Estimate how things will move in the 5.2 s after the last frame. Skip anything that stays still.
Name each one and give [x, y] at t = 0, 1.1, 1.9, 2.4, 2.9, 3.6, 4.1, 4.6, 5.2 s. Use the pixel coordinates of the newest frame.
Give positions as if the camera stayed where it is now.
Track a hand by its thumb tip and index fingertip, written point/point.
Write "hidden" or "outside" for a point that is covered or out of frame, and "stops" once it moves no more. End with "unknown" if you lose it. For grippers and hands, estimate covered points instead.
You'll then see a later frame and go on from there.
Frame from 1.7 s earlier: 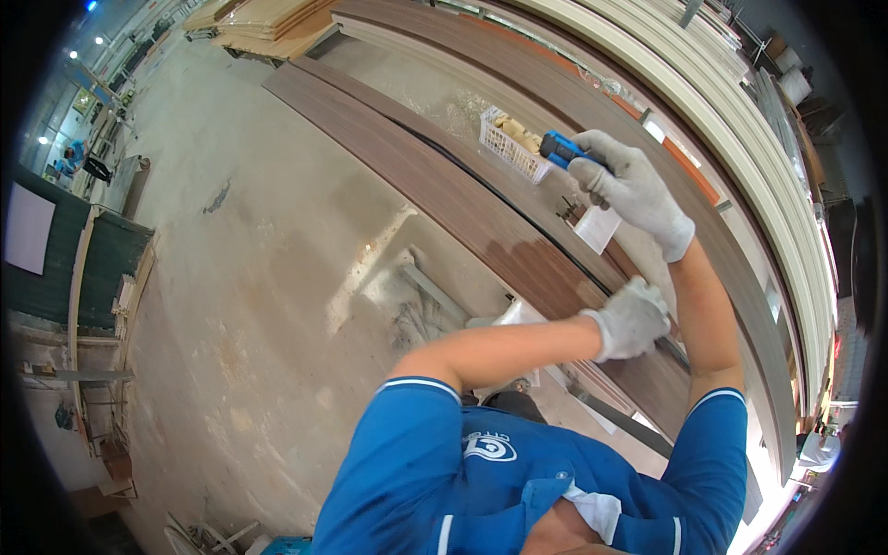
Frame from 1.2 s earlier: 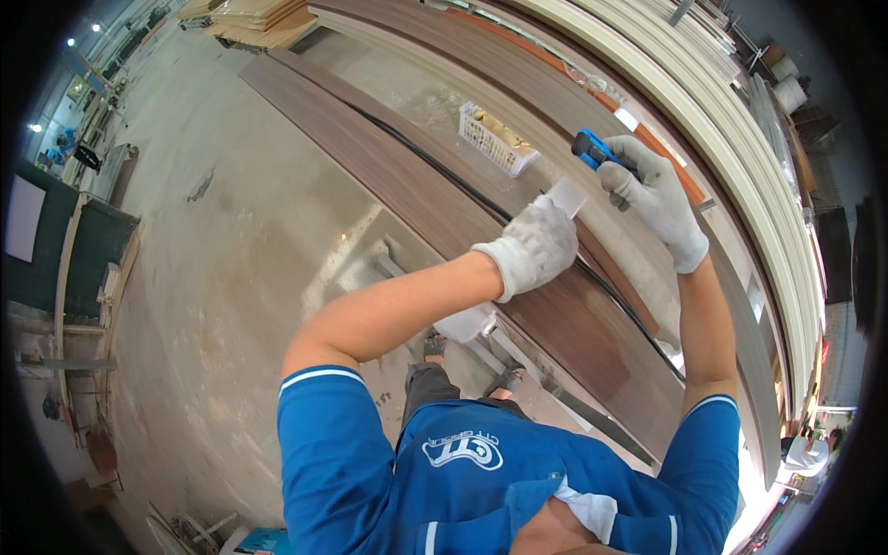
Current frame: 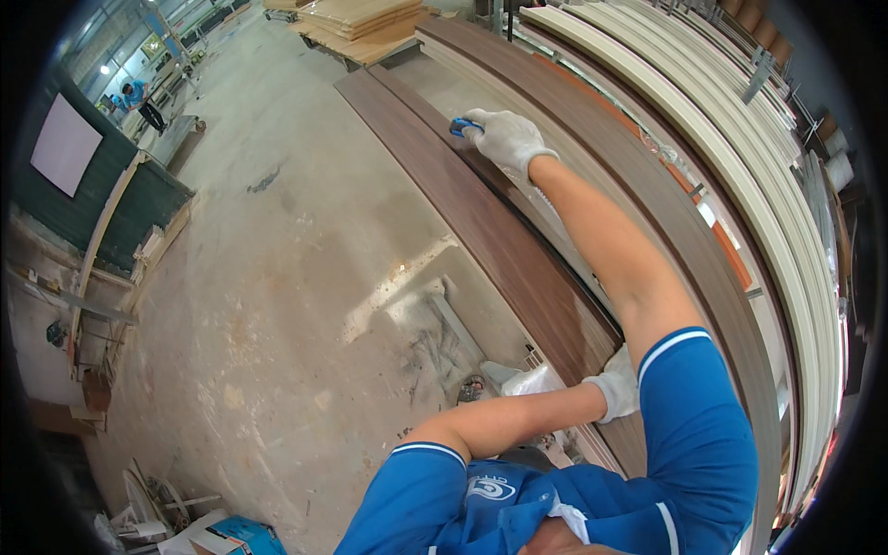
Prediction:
blue and black hand tool: [462, 128] [598, 304] [614, 326] [665, 411] [660, 406] [671, 423] [671, 421] [662, 402] [690, 465]
black rubber seal strip: [562, 268] [612, 331] [638, 392] [659, 426] [660, 438] [670, 456] [674, 452] [677, 448] [689, 475]
left hand: [664, 388]/[670, 369] [651, 380]/[650, 374] [683, 482]/[689, 472] [690, 484]/[692, 475] [693, 486]/[692, 477] [710, 516]/[715, 507] [711, 516]/[708, 515] [714, 514]/[715, 509] [710, 519]/[713, 509]
right hand: [469, 131]/[470, 123] [607, 315]/[602, 288] [622, 339]/[618, 312] [667, 419]/[670, 396] [663, 416]/[665, 390] [675, 432]/[675, 409] [677, 431]/[674, 410] [668, 413]/[661, 391] [693, 475]/[696, 456]

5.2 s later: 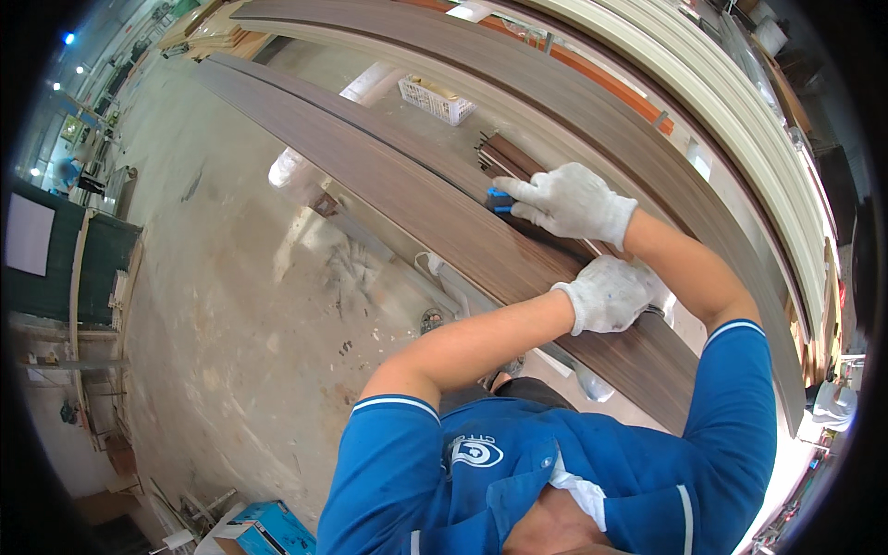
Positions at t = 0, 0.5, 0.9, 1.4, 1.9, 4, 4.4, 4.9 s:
blue and black hand tool: [499, 200] [447, 162] [451, 167] [441, 162] [472, 183] [737, 362] [740, 347] [528, 204]
black rubber seal strip: [548, 240] [531, 234] [530, 234] [526, 233] [527, 238] [612, 296] [614, 297] [580, 282]
left hand: [637, 308]/[635, 293] [640, 308]/[634, 300] [638, 309]/[642, 299] [637, 313]/[641, 305] [639, 313]/[640, 299] [703, 361]/[707, 355] [700, 361]/[698, 357] [709, 369]/[711, 349]
right hand: [516, 213]/[502, 186] [458, 167]/[451, 154] [464, 174]/[458, 157] [453, 169]/[451, 155] [485, 193]/[484, 174] [719, 375]/[721, 364] [733, 358]/[734, 335] [542, 211]/[529, 191]

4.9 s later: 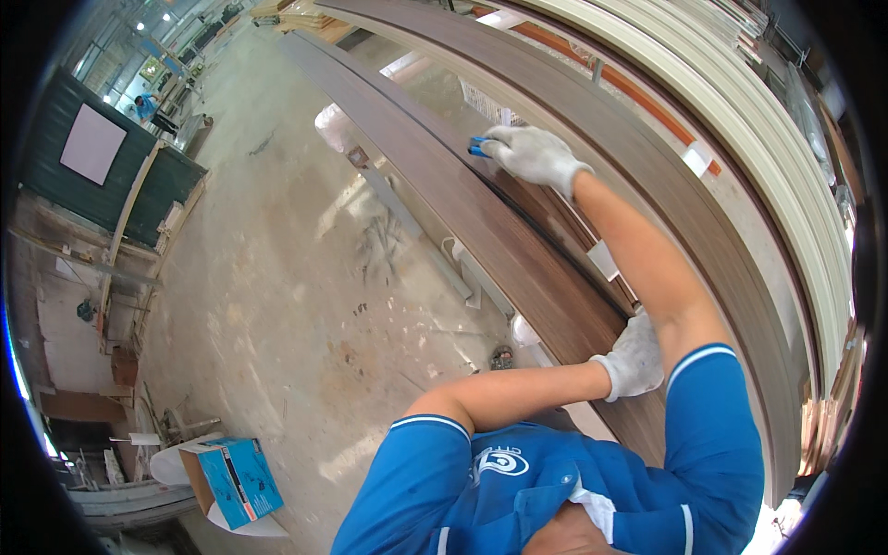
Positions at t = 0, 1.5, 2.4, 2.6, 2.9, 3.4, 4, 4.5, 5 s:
blue and black hand tool: [480, 147] [475, 160] [576, 262] [589, 280] [645, 354] [661, 377] [670, 394] [665, 386] [675, 401]
black rubber seal strip: [534, 233] [562, 261] [628, 338] [636, 341] [656, 374] [666, 393] [673, 408] [673, 414] [686, 434]
left hand: [672, 364]/[679, 341] [661, 360]/[661, 355] [703, 442]/[696, 438] [699, 450]/[695, 441] [704, 456]/[696, 444] [717, 470]/[710, 463] [715, 486]/[710, 479] [726, 483]/[721, 475] [726, 483]/[716, 475]
right hand: [486, 150]/[487, 141] [482, 165]/[483, 156] [585, 269]/[581, 254] [597, 289]/[592, 271] [653, 366]/[652, 346] [668, 387]/[665, 368] [675, 405]/[675, 388] [671, 397]/[670, 380] [680, 408]/[677, 392]

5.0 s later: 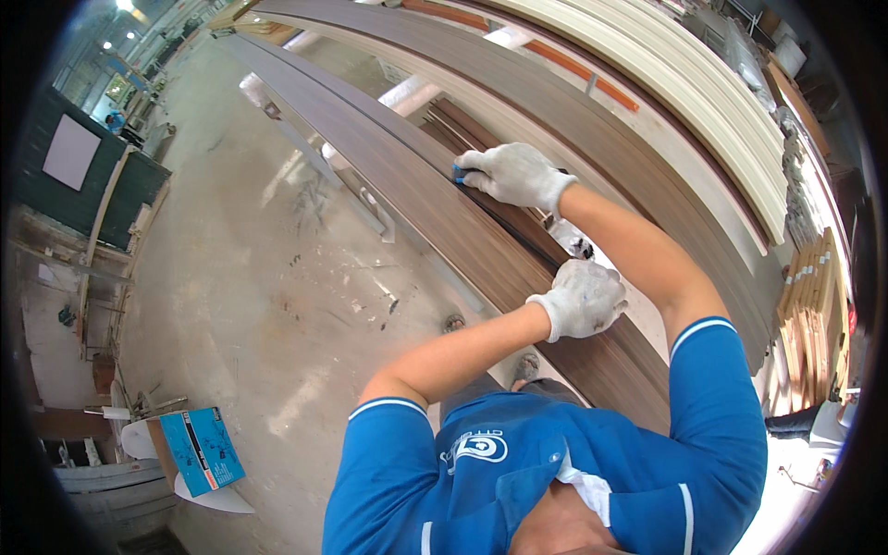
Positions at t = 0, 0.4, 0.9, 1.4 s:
blue and black hand tool: [459, 173] [490, 200] [611, 253] [713, 443]
black rubber seal strip: [513, 230] [526, 241] [531, 252] [529, 250]
right hand: [466, 178]/[462, 168] [498, 208]/[492, 193] [596, 276]/[598, 242] [705, 444]/[700, 446]

